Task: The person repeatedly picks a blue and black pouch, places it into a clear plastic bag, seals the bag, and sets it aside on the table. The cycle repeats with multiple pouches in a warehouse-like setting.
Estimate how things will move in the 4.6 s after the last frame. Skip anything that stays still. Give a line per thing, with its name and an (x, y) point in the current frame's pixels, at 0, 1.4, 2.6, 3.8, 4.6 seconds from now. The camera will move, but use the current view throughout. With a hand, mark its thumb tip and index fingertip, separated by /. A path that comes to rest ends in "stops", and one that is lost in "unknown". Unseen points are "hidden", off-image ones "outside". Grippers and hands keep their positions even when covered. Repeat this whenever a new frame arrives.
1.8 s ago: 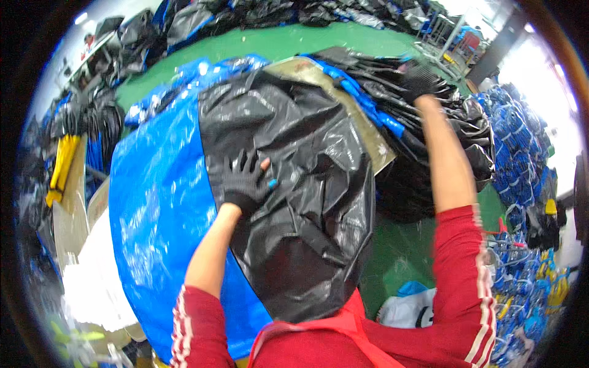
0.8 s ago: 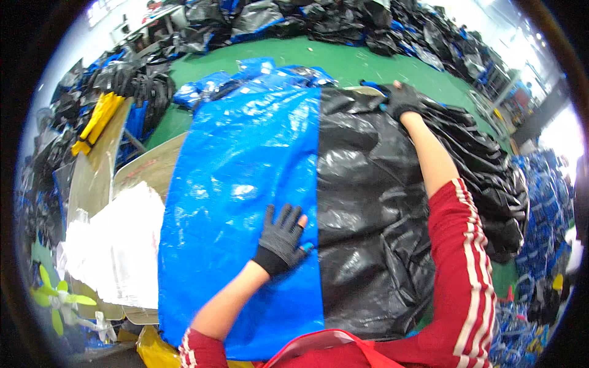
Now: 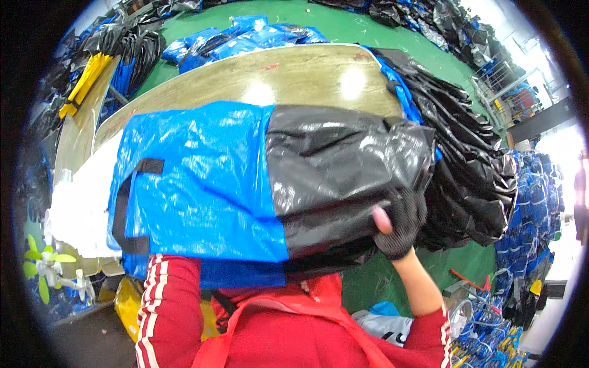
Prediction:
blue and black pouch: (271, 189) (271, 193) (296, 200) (271, 201) (238, 188)
left hand: (224, 186)/(217, 158) (263, 182)/(263, 159) (348, 182)/(357, 159) (256, 210)/(272, 196) (111, 232)/(118, 237)
right hand: (376, 212)/(370, 198) (352, 170)/(363, 144) (405, 133)/(416, 113) (345, 157)/(354, 156) (361, 142)/(373, 146)

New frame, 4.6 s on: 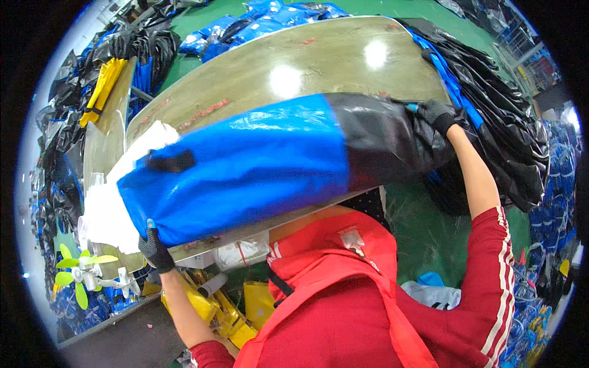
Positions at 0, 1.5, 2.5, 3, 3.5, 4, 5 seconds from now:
blue and black pouch: (294, 161) (323, 158) (306, 167) (296, 169) (293, 179) (275, 186) (352, 161)
left hand: (157, 223)/(164, 227) (380, 171)/(374, 132) (363, 229)/(369, 216) (338, 168)/(335, 138) (217, 191)/(200, 175) (167, 223)/(180, 222) (356, 135)/(365, 118)
right hand: (407, 109)/(417, 113) (424, 123)/(422, 111) (338, 182)/(332, 150) (351, 171)/(373, 132) (312, 180)/(323, 129) (261, 179)/(259, 153) (369, 184)/(377, 150)

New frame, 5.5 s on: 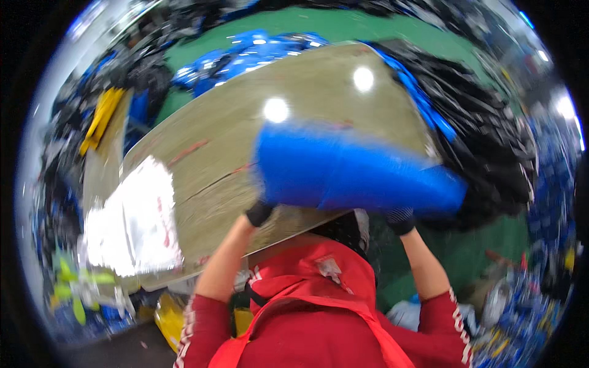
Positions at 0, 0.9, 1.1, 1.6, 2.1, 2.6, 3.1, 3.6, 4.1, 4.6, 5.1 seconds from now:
blue and black pouch: (350, 173) (321, 173) (326, 173) (324, 193) (267, 240) (267, 253) (267, 249) (269, 253) (292, 247) (303, 247) (307, 243)
clear plastic bag: hidden (213, 207) (233, 205) (229, 203) (200, 187) (227, 169) (246, 157) (261, 166) (273, 172) (294, 189) (299, 191)
left hand: (290, 176)/(295, 171) (199, 201)/(199, 197) (220, 197)/(213, 195) (243, 205)/(238, 204) (222, 207)/(223, 191) (236, 224)/(231, 213) (217, 216)/(212, 208) (222, 227)/(226, 221) (266, 256)/(256, 242) (263, 243)/(263, 231) (256, 223)/(260, 218)
right hand: (376, 186)/(372, 173) (360, 182)/(352, 164) (364, 173)/(356, 152) (356, 178)/(346, 167) (304, 231)/(300, 210) (284, 169)/(282, 170) (303, 187)/(306, 192) (319, 221)/(319, 214) (332, 248)/(335, 234) (333, 234)/(334, 217) (346, 191)/(344, 194)

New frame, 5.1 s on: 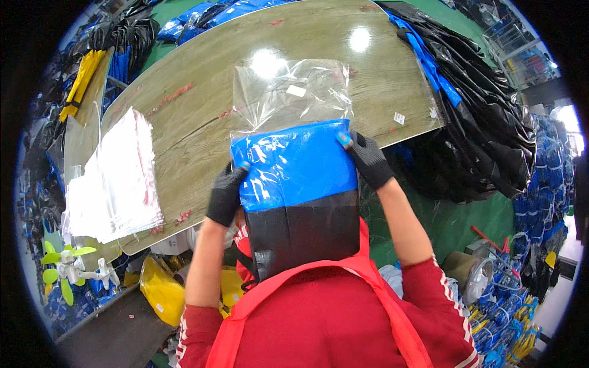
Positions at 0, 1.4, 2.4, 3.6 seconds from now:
blue and black pouch: (299, 195) (291, 192) (315, 94) (279, 32)
clear plastic bag: (293, 136) (283, 158) (302, 85) (265, 14)
left hand: (243, 171)/(247, 166) (251, 259)/(251, 247) (295, 197)/(284, 191) (50, 100)/(78, 79)
right hand: (345, 140)/(342, 144) (347, 218)/(343, 180) (353, 127)/(374, 76) outside

